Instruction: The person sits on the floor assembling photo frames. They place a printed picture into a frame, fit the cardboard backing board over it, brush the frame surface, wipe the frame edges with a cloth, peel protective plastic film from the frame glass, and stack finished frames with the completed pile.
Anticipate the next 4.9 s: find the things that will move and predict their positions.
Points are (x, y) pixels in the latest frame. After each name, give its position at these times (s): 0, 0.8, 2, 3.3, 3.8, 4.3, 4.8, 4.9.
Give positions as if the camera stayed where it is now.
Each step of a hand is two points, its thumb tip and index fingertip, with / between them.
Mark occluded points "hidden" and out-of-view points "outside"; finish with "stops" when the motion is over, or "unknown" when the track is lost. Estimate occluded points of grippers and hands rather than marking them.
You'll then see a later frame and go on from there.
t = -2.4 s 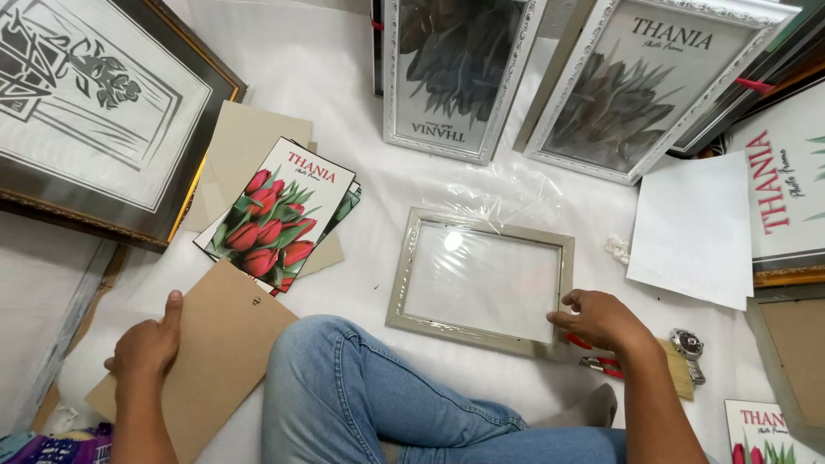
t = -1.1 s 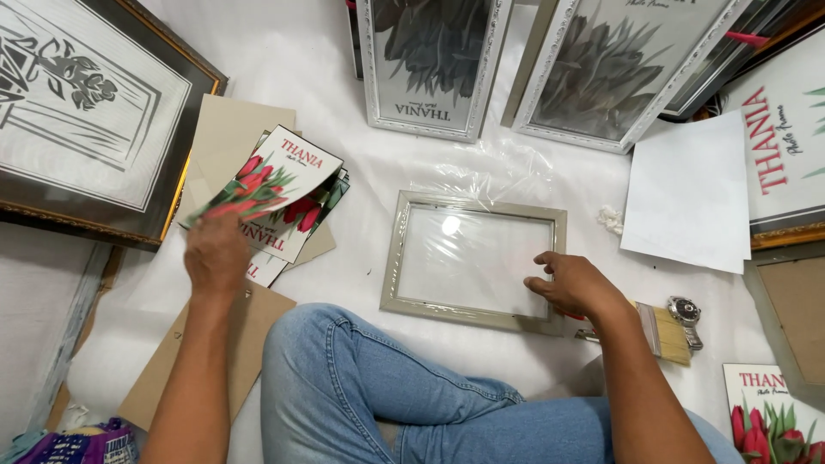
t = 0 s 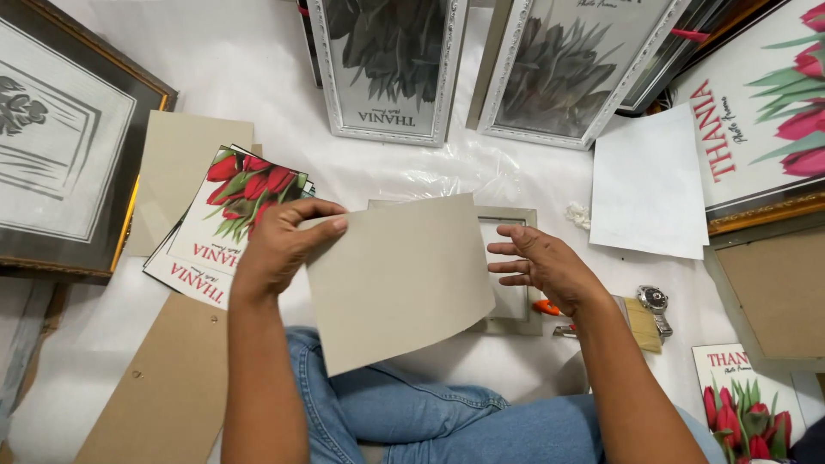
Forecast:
tulip picture sheet with grey back: (397, 278) (449, 230) (444, 262) stops
clear plastic film: (445, 180) (445, 180) (445, 180) (445, 180) (445, 180) (459, 177) (444, 230) (439, 237)
left hand: (345, 227)/(344, 216) (375, 219)/(373, 212) (371, 236)/(368, 233) (376, 251)/(357, 240) (399, 162)/(373, 152) (400, 159)/(395, 154) (390, 257)/(395, 258) (389, 259)/(392, 265)
right hand: (515, 224)/(502, 230) (526, 231)/(523, 235) (525, 261)/(528, 251) (517, 266)/(536, 256) (501, 241)/(517, 234) (505, 234)/(518, 226) (490, 232)/(502, 164) (487, 241)/(483, 175)

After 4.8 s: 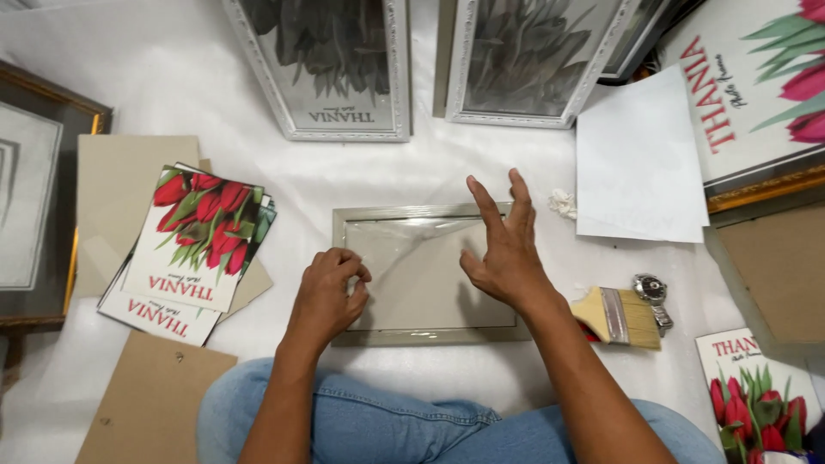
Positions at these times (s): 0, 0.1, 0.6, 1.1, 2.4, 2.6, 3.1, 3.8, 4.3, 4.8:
clear plastic film: (419, 245) (415, 253) (426, 263) (426, 266) (423, 260) (427, 261) (429, 263) (428, 268) (426, 265) (420, 266)
left hand: (360, 285)/(366, 285) (360, 286)/(365, 292) (359, 297)/(362, 305) (367, 312)/(363, 307) (439, 346)/(444, 284) (433, 279)/(413, 250) (416, 273)/(385, 237) (419, 313)/(402, 263) (428, 336)/(412, 300) (185, 322)/(129, 319)
right hand: (465, 251)/(471, 174) (465, 258)/(451, 188) (490, 284)/(486, 288) (499, 309)/(496, 308) (454, 277)/(463, 236) (457, 281)/(463, 237) (460, 280)/(462, 234) (469, 289)/(466, 249) (452, 306)/(455, 288) (457, 321)/(458, 311)

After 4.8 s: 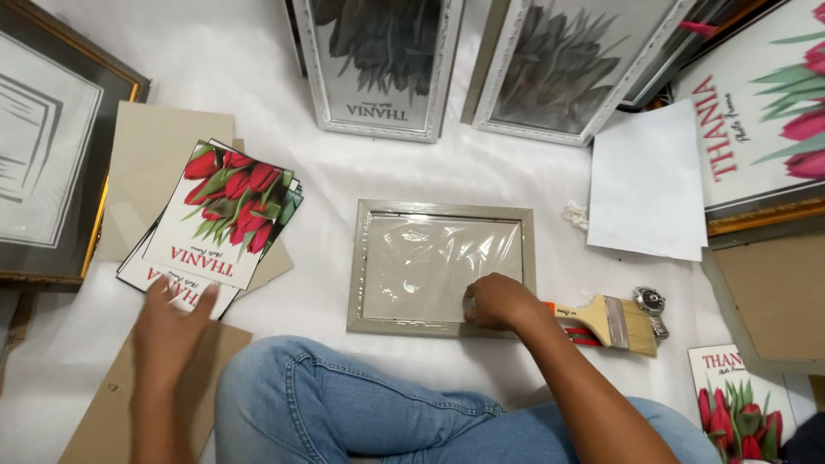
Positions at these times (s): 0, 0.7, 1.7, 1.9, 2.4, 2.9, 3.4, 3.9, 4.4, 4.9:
brown cardboard backing board: (165, 400) (157, 370) (463, 191) (472, 198) (462, 214) (452, 232) (452, 234) (455, 238) (448, 263) (449, 264)
clear plastic film: (441, 263) (445, 261) (454, 290) (454, 290) (454, 290) (454, 290) (454, 290) (454, 290) hidden hidden
left hand: (220, 292)/(163, 286) (116, 364)/(95, 384) (347, 201)/(313, 178) (365, 206)/(358, 185) (381, 221)/(377, 207) (377, 240)/(371, 214) (376, 241)/(370, 220) (380, 245)/(373, 227) (371, 264)/(370, 246) (369, 263)/(357, 248)
right hand: (475, 316)/(475, 308) (479, 316)/(473, 300) (542, 215)/(542, 224) (546, 212)/(549, 220) (517, 244)/(541, 229) (519, 264)/(534, 240) (512, 265)/(538, 198) (509, 261)/(532, 195) (499, 281)/(517, 215) (501, 283)/(517, 219)

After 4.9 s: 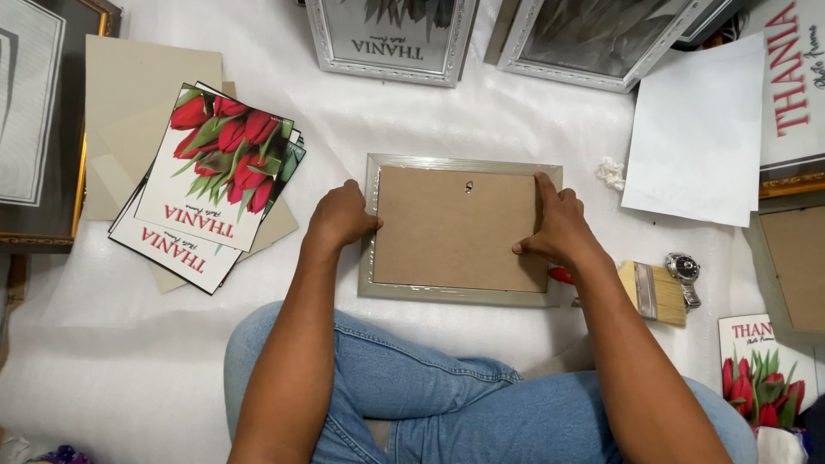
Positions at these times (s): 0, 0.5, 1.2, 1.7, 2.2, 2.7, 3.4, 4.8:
brown cardboard backing board: (460, 228) (459, 231) (464, 234) (464, 233) (470, 231) (560, 110) (522, 149) (467, 217)
left hand: (372, 224)/(359, 208) (376, 231)/(354, 204) (374, 229)/(357, 205) (373, 227)/(357, 202) (371, 227)/(356, 205) (437, 245)/(441, 214) (494, 321)/(499, 269) (390, 185)/(387, 182)
right hand: (517, 250)/(540, 178) (509, 247)/(541, 183) (553, 223)/(553, 216) (535, 218)/(551, 214) (551, 204)/(553, 209) (669, 158)/(669, 161) (644, 156)/(636, 152) (549, 203)/(558, 188)

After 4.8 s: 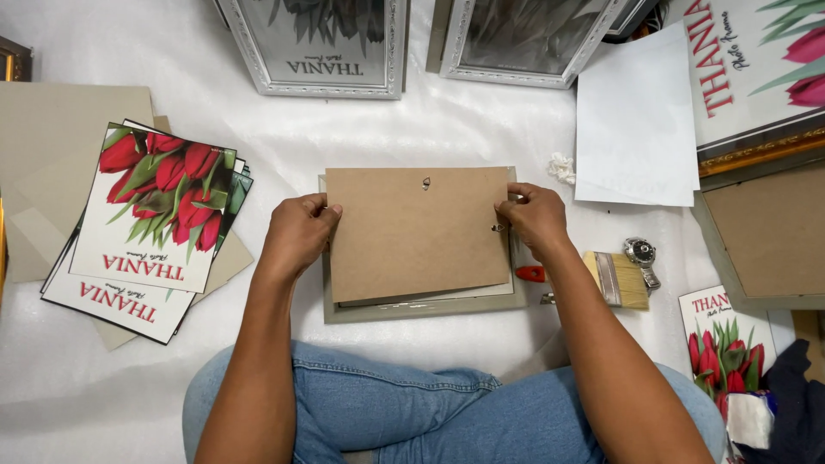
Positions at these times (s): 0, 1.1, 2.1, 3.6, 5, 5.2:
brown cardboard backing board: (419, 232) (421, 243) (420, 244) (418, 248) stops
left hand: (334, 211)/(333, 206) (338, 229)/(328, 203) (328, 240)/(330, 205) (349, 234)/(332, 194) (368, 229)/(366, 203) (364, 228)/(355, 191)
right hand: (499, 209)/(506, 192) (504, 219)/(507, 198) (492, 231)/(495, 194) (483, 227)/(488, 187) (477, 302)/(468, 246) (500, 291)/(495, 247)

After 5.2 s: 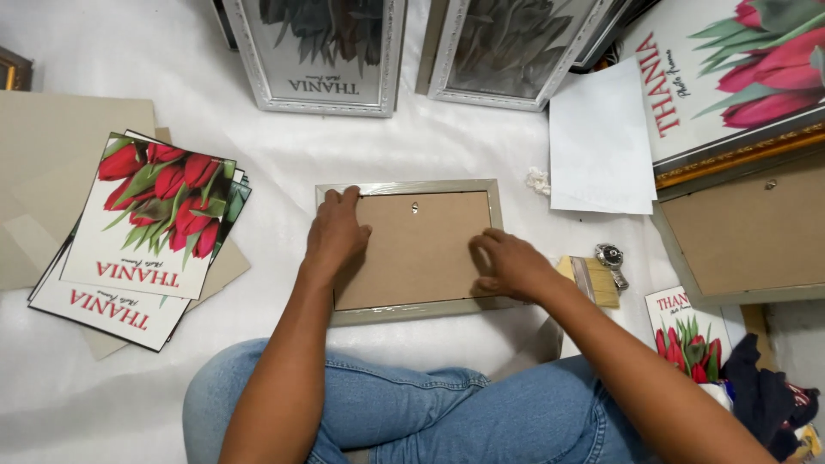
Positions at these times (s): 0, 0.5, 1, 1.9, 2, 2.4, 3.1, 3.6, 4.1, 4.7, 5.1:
paintbrush with orange-tipped handle: (577, 278) (568, 250) (382, 282) (348, 205) (341, 189) (507, 189) (493, 193) (449, 247) (576, 251) (565, 255) (555, 256)
left hand: (362, 225)/(354, 192) (343, 201)/(310, 172) (342, 224)/(313, 187) (324, 217)/(316, 197) (326, 218)/(317, 199) (337, 254)/(323, 239) (314, 216)/(277, 194) (340, 223)/(301, 209) (339, 227)/(307, 217) (329, 239)/(315, 247) (333, 244)/(318, 252)
right hand: (485, 284)/(479, 246) (562, 241)/(568, 239) (403, 290)/(387, 273) (355, 196)/(356, 207) (354, 184)/(355, 189) (519, 186)/(515, 176) (504, 206)/(497, 190) (456, 276)/(446, 258) (532, 227)/(543, 218) (485, 240)/(505, 233) (526, 240)/(549, 224)

